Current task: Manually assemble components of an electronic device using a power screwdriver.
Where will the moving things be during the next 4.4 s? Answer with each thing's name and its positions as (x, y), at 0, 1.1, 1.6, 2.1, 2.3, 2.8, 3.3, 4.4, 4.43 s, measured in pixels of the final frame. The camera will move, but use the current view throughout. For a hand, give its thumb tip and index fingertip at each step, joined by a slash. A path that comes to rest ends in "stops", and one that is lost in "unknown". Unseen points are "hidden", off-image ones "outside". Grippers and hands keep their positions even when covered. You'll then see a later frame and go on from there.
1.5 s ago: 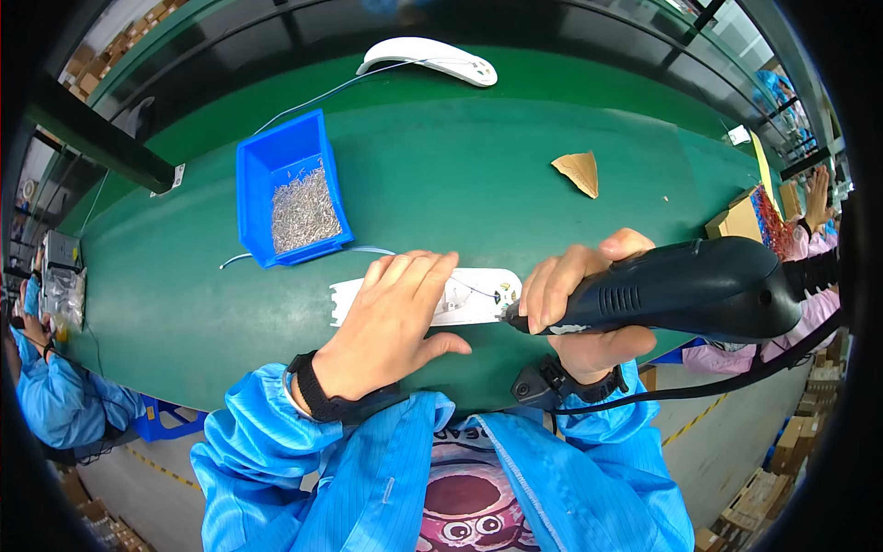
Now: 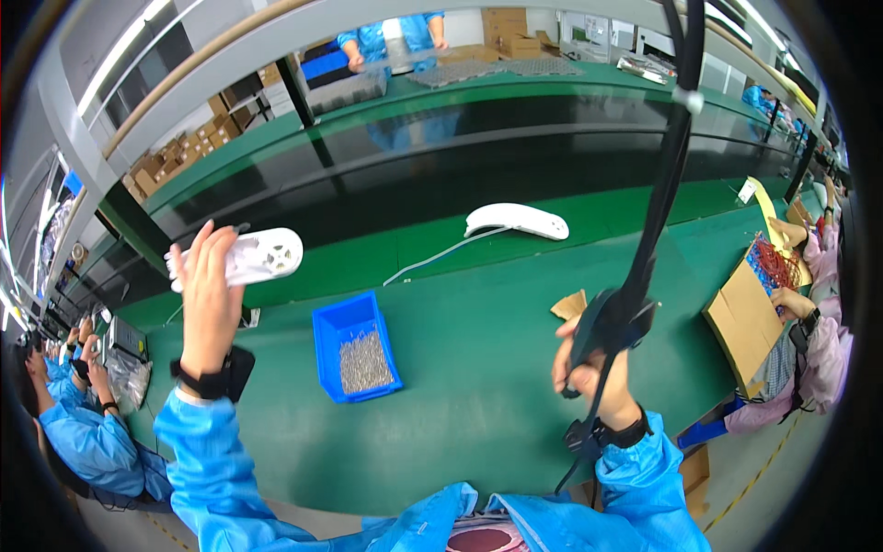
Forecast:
black power screwdriver: (604, 331) (629, 343) (612, 338) (595, 334) (588, 329) (593, 321) (573, 322) (540, 360) (534, 360)
white curved plastic housing with blue wire: (237, 259) (368, 240) stops
white curved plastic housing with blue wire: hidden (260, 232) (278, 220) (224, 400) (381, 439) (423, 411) stops
left hand: (241, 284)/(240, 240) (272, 249)/(273, 239) (270, 220)/(271, 205) (211, 405)/(208, 386) (385, 427)/(396, 405) (385, 355)/(385, 340) (362, 364)/(360, 362) (451, 425)/(450, 418) (451, 425)/(450, 418)
right hand: (575, 378)/(564, 327) (599, 372)/(601, 327) (586, 366)/(589, 323) (570, 363)/(567, 319) (564, 358)/(559, 315) (559, 360)/(555, 314) (520, 360)/(527, 308) (584, 401)/(507, 324) (572, 401)/(499, 326)

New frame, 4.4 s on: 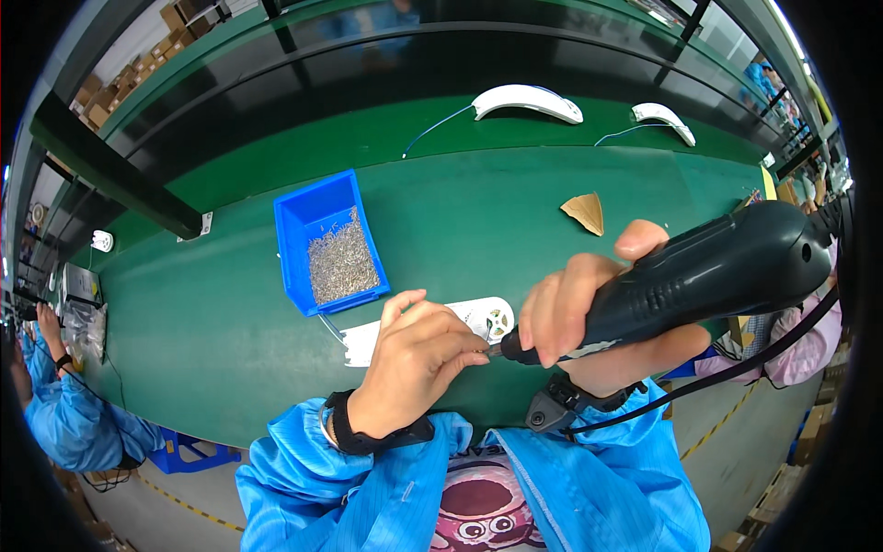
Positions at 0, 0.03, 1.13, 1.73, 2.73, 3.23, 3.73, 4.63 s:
black power screwdriver: (676, 283) (672, 282) (554, 192) (524, 185) (440, 187) (498, 172) (486, 200) (559, 216)
white curved plastic housing with blue wire: (428, 331) (428, 331) (428, 331) (406, 291) (423, 297) hidden hidden (390, 286)
left hand: (479, 359)/(478, 350) (479, 360)/(478, 350) (314, 238)/(320, 233) (400, 311)/(401, 301) (398, 312)/(398, 308) (435, 300)/(439, 286) (434, 312)/(434, 299) (336, 254)/(328, 249)
right hand: (721, 348)/(629, 220) (712, 347)/(618, 221) (534, 228)/(491, 183) (499, 221)/(466, 182) (428, 227)/(437, 181) (509, 225)/(444, 192) (482, 258)/(444, 184) (555, 265)/(502, 199)

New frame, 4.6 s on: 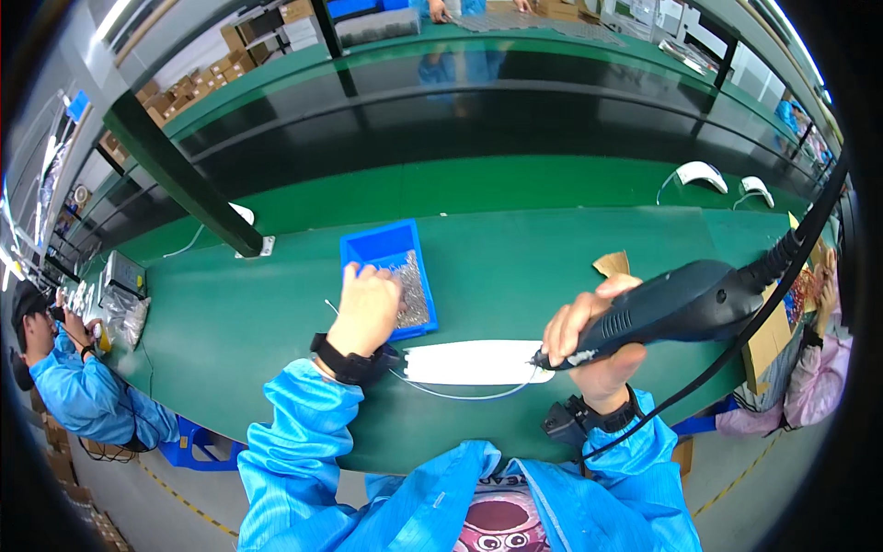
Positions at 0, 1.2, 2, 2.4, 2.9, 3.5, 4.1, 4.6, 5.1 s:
black power screwdriver: (655, 310) (608, 304) (607, 303) (639, 319) (643, 323) (634, 316) (633, 314) (646, 321) (644, 314)
white curved plastic housing with blue wire: (476, 363) (477, 353) (473, 355) (473, 355) (473, 355) (475, 347) (477, 345) (468, 340) (468, 340)
left hand: (400, 304)/(393, 297) (473, 360)/(473, 354) (488, 366)/(488, 358) (508, 380)/(506, 372) (453, 343)/(460, 321) (457, 335)/(455, 335) (457, 332)/(456, 333) (511, 384)/(504, 377) (514, 374)/(503, 375)
right hand: (648, 362)/(599, 284) (579, 355)/(540, 282) (592, 349)/(555, 278) (655, 367)/(595, 284) (636, 369)/(595, 296) (619, 354)/(579, 291) (612, 356)/(574, 294) (687, 381)/(632, 282) (672, 363)/(621, 277)

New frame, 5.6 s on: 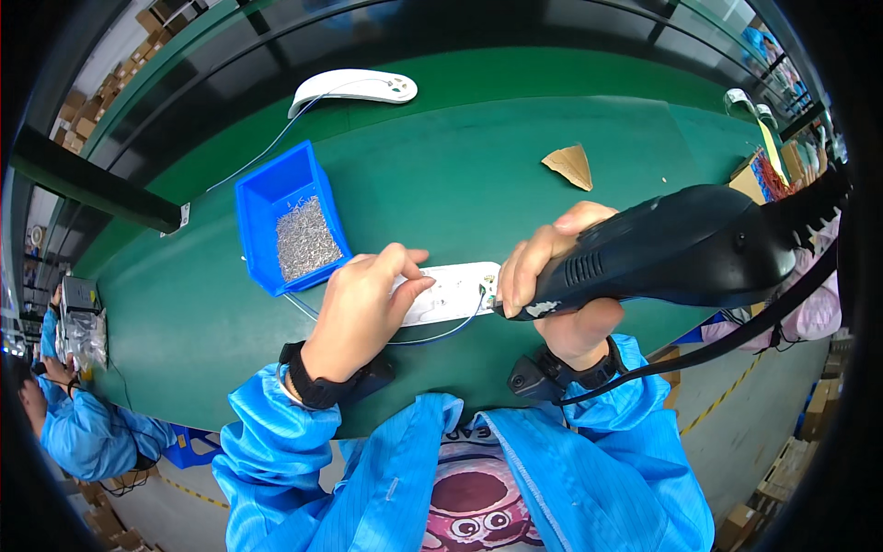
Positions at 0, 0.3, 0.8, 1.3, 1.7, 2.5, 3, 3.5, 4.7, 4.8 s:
black power screwdriver: (648, 255) (640, 254) (638, 253) (637, 253) (633, 266) (692, 244) (606, 219) (600, 227) (542, 282) (540, 281)
white curved plastic housing with blue wire: (425, 294) (420, 295) (421, 294) (421, 294) (418, 295) (387, 334) (180, 133) (238, 120) stops
right hand: (618, 324)/(554, 208) (604, 323)/(542, 210) (610, 322)/(544, 206) (615, 320)/(545, 212) (591, 337)/(536, 231) (704, 313)/(634, 160) (571, 265)/(554, 186) (541, 266)/(555, 195) (538, 348)/(471, 242) (540, 350)/(473, 243)

